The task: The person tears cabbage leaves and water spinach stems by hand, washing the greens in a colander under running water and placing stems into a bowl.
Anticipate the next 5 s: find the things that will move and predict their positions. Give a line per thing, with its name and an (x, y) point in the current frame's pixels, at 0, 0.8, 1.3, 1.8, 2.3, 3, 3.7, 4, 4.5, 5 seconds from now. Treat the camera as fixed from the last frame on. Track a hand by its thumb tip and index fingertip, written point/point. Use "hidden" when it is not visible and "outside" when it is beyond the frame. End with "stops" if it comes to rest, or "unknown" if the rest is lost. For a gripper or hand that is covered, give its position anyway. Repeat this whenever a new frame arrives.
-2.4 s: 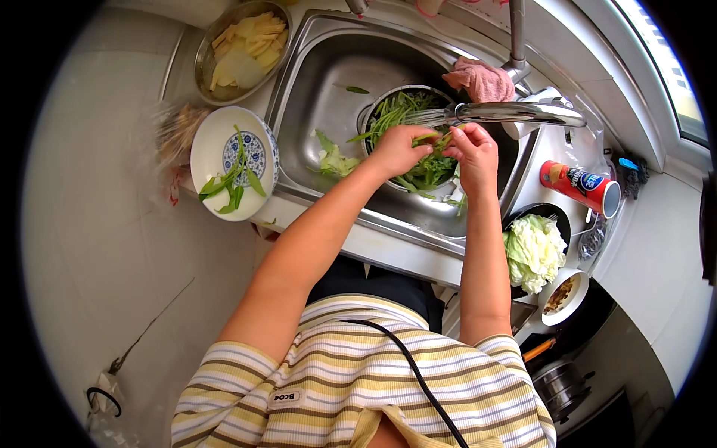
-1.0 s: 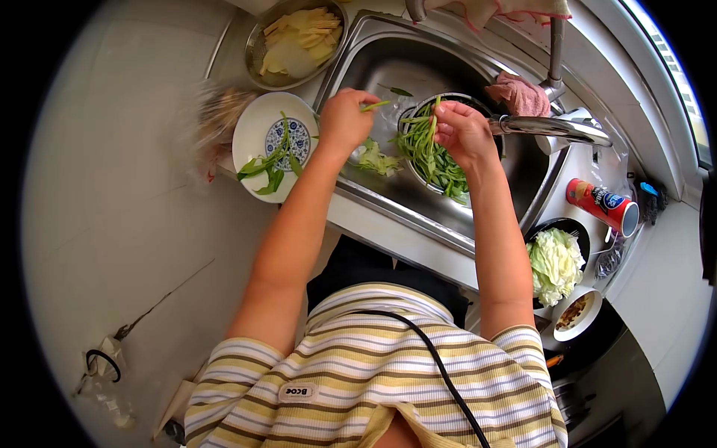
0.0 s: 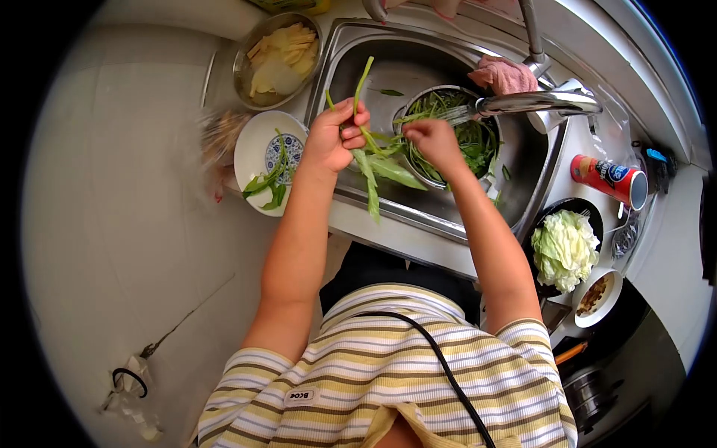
leafy water spinach sprigs: (367, 140) (471, 134) (492, 150) (422, 114) (479, 139) (485, 154) (467, 136) (450, 126) (364, 123) (276, 152)
left hand: (352, 101)/(361, 106) (451, 90)/(464, 90) (474, 90)/(474, 113) (379, 53)/(384, 76) (482, 116)/(474, 132) (482, 124)/(476, 143) (474, 113)/(485, 115) (460, 112)/(470, 114) (354, 87)/(361, 80) (287, 150)/(270, 135)
right hand: (409, 124)/(407, 122) (501, 135)/(496, 134) (505, 140)/(503, 144) (418, 187)/(423, 158) (502, 110)/(493, 106) (494, 127)/(487, 140) (494, 207)/(495, 199) (493, 196)/(491, 200) (418, 121)/(428, 129) (424, 112)/(427, 110)

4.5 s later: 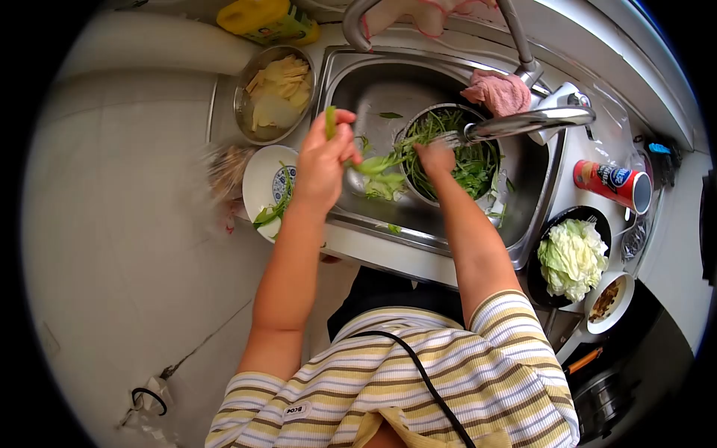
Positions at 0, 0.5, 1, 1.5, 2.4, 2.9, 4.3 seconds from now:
leafy water spinach sprigs: (358, 164) (284, 184) (284, 199) (284, 199) (284, 199) (284, 199) hidden
left hand: (347, 127)/(354, 119) (295, 181)/(277, 168) (412, 145)/(408, 138) (405, 136)/(403, 135) (413, 131)/(412, 123) (445, 134)/(449, 127) (397, 112)/(406, 111)
right hand: (421, 144)/(431, 151) (425, 135)/(428, 133) (417, 140)/(417, 137) (448, 142)/(448, 141) (442, 149)/(445, 147) (495, 138)/(494, 135) (457, 121)/(459, 116)

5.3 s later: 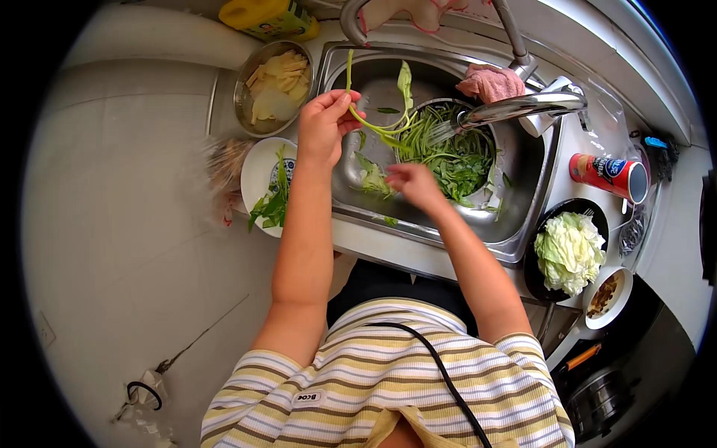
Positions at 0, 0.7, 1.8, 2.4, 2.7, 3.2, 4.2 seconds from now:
curved water spinach stem: (381, 130) (460, 137) (458, 140) (455, 153) (414, 134) (405, 134) (272, 186)
left hand: (346, 96)/(356, 97) (452, 136)/(451, 143) (452, 128)/(456, 129) (433, 116)/(443, 109) (396, 110)/(404, 101) (375, 102)/(380, 98) (269, 160)/(264, 147)
right hand: (393, 181)/(387, 174) (477, 135)/(475, 133) (495, 138)/(499, 150) (457, 159)/(460, 158) (453, 151)/(457, 149) (448, 128)/(458, 127) (462, 124)/(462, 126)

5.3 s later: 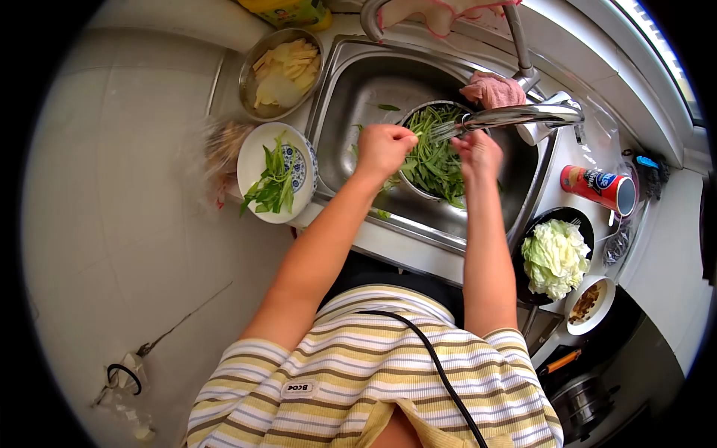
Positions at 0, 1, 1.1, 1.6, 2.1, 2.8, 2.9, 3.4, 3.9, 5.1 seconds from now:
water spinach stem with narrow leaves: hidden hidden hidden (454, 131) (461, 147) (426, 142) (428, 132) (417, 143) (414, 130) (450, 145)
left hand: (411, 139)/(412, 139) (351, 135)/(351, 130) (350, 138)/(350, 135) (256, 155)/(253, 155) (257, 162)/(256, 159) (411, 126)/(414, 128) (406, 116)/(408, 119) (380, 121)/(380, 116) (411, 125)/(413, 130) (443, 109)/(454, 110)
right hand: (470, 131)/(465, 131) (474, 126)/(478, 126) (476, 141)/(483, 137) (437, 136)/(443, 137) (445, 134)/(445, 140) (437, 123)/(437, 128) (432, 128)/(433, 135) (427, 125)/(428, 132) (418, 114)/(421, 119) (466, 139)/(462, 143)

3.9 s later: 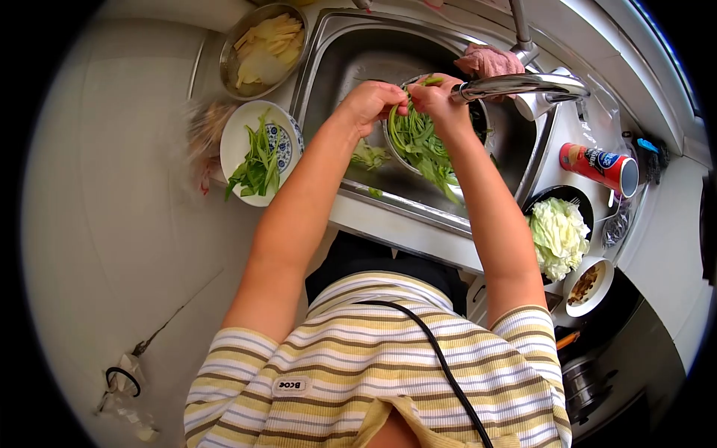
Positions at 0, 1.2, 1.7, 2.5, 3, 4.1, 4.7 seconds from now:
water spinach stem with narrow leaves: (406, 103) (444, 119) (423, 101) (316, 104) (259, 149) (265, 156) hidden
bunch of water spinach: (423, 140) (423, 140) (423, 140) (423, 140) (427, 128) (433, 119) (421, 116)
left hand: (403, 96)/(405, 102) (437, 79)/(449, 81) (426, 81)/(431, 79) (307, 90)/(313, 86) (256, 148)/(241, 136) (427, 122)/(409, 114) (407, 119)/(414, 105)
right hand: (411, 84)/(414, 89) (462, 111)/(458, 116) (478, 117)/(472, 113) (426, 129)/(443, 119) (425, 126)/(437, 123) (437, 124)/(453, 121) (435, 128)/(437, 117)

